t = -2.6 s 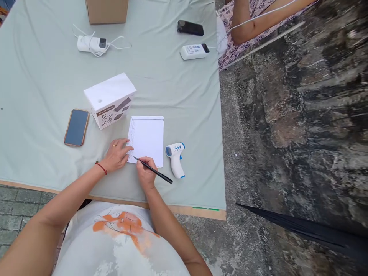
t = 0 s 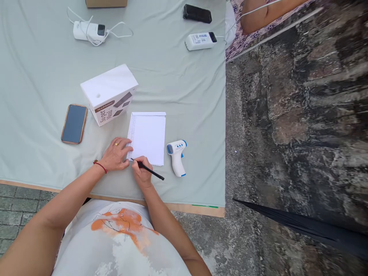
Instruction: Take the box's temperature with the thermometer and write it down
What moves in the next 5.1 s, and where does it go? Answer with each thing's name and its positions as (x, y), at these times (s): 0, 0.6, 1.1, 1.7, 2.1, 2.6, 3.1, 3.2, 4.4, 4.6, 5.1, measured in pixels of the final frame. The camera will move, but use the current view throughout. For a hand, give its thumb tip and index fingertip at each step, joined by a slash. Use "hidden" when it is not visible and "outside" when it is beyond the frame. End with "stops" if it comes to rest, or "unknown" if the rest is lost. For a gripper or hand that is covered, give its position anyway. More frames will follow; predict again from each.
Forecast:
black pen: (148, 169) (148, 169) (149, 170) (149, 170) (150, 167) (141, 159) stops
white and blue infrared thermometer: (177, 156) (177, 156) (177, 156) (177, 156) (177, 156) (174, 153) (172, 152) (171, 151) (122, 135) (122, 136) (125, 137)
white Super Meal box: (109, 94) (109, 94) (109, 94) (109, 94) (109, 94) (109, 94) (104, 100) (103, 104) (110, 108) stops
left hand: (126, 159)/(131, 151) (127, 159)/(131, 151) (126, 159)/(131, 151) (126, 159)/(131, 151) (124, 158)/(131, 151) (105, 141)/(101, 135) (104, 123)/(86, 110) (101, 122)/(85, 111) (100, 122)/(94, 112) stops
right hand: (135, 161)/(135, 163) (135, 162)/(134, 164) (137, 161)/(136, 163) (137, 162)/(136, 164) (151, 157)/(148, 150) (168, 157)/(177, 149) (166, 156)/(175, 152) (165, 154)/(173, 151) (122, 137)/(121, 141) (122, 137)/(122, 142) (125, 138)/(125, 142)

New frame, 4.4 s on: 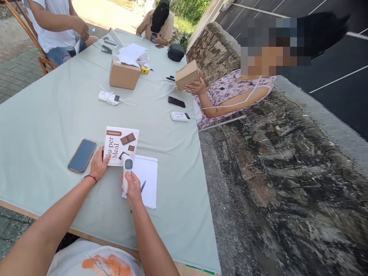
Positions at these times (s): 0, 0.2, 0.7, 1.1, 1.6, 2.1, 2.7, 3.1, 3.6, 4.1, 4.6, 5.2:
black pen: (141, 189) (141, 189) (141, 189) (141, 189) (141, 189) (141, 189) (147, 196) (154, 208) (149, 208) (146, 206) stops
white and blue infrared thermometer: (127, 170) (127, 171) (131, 172) (150, 179) (166, 188) (171, 197) (173, 201) stops
white Super Meal box: (121, 146) (121, 147) (121, 146) (121, 144) (116, 139) (120, 139) stops
left hand: (109, 155)/(105, 146) (109, 155)/(104, 146) (110, 155)/(105, 146) (110, 153)/(105, 144) (108, 154)/(98, 141) (110, 158)/(99, 144) (128, 192)/(130, 179) (124, 194)/(130, 181) (124, 194)/(130, 181) (126, 190)/(130, 181) stops
right hand: (126, 172)/(123, 176) (126, 172)/(124, 176) (129, 173)/(127, 177) (147, 182)/(142, 182) (161, 193)/(167, 190) (163, 197)/(168, 197) (146, 192)/(141, 184) (140, 200)/(137, 193) (131, 201)/(130, 200) stops

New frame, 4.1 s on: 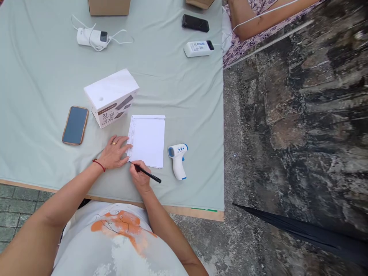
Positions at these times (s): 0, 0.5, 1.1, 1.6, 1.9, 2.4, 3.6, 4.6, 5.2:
black pen: (145, 172) (145, 172) (146, 173) (147, 173) (148, 173) (147, 173) (147, 171) (156, 166) (151, 168)
right hand: (132, 165)/(131, 165) (133, 165)/(131, 166) (134, 165)/(132, 166) (134, 165)/(133, 166) (135, 165)/(133, 166) (135, 166)/(133, 166) (140, 159)/(136, 157) (161, 160)/(154, 151) (148, 159)/(150, 159)

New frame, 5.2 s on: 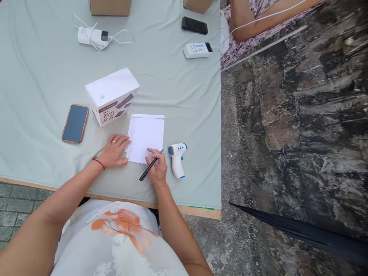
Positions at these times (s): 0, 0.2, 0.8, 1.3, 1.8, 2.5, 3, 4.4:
black pen: (151, 166) (140, 173) (137, 174) (136, 173) (153, 170) (149, 169) (148, 168) (148, 165)
right hand: (147, 158)/(149, 158) (138, 163)/(139, 166) (137, 165)/(135, 170) (136, 164)/(133, 168) (138, 162)/(135, 160) (135, 162)/(133, 163) (135, 161)/(132, 163) (135, 158)/(133, 158)

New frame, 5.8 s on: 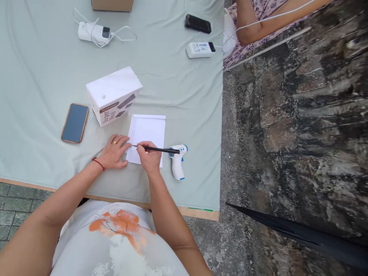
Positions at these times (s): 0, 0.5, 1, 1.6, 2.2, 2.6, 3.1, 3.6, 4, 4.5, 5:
black pen: (156, 149) (152, 154) (150, 154) (150, 153) (149, 153) (148, 153) (148, 151) (150, 151) (155, 141) stops
left hand: (126, 160)/(131, 146) (128, 159)/(131, 146) (129, 154)/(130, 145) (129, 154)/(130, 145) (128, 155)/(130, 145) (129, 155)/(130, 145) (128, 155)/(130, 145) (128, 154)/(131, 141) (128, 155)/(131, 142) (128, 155)/(132, 140) (128, 155)/(131, 138)
right hand: (140, 147)/(138, 148) (138, 150)/(136, 151) (138, 150)/(135, 150) (137, 148)/(135, 148) (137, 146)/(135, 146) (137, 145)/(135, 144) (136, 144)/(136, 142) (138, 144)/(137, 142) (142, 138)/(143, 137) stops

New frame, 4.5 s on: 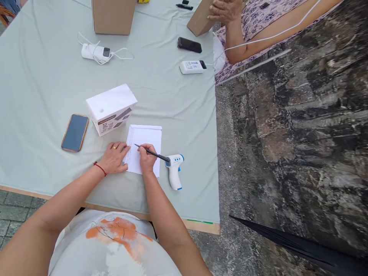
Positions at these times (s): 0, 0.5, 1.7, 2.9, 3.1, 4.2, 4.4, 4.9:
black pen: (152, 153) (150, 152) (151, 151) (149, 141) stops
right hand: (141, 147)/(141, 148) (139, 146)/(139, 147) (142, 145)/(141, 144) (139, 138)/(139, 139) (139, 138)/(138, 139) (138, 136)/(138, 137) stops

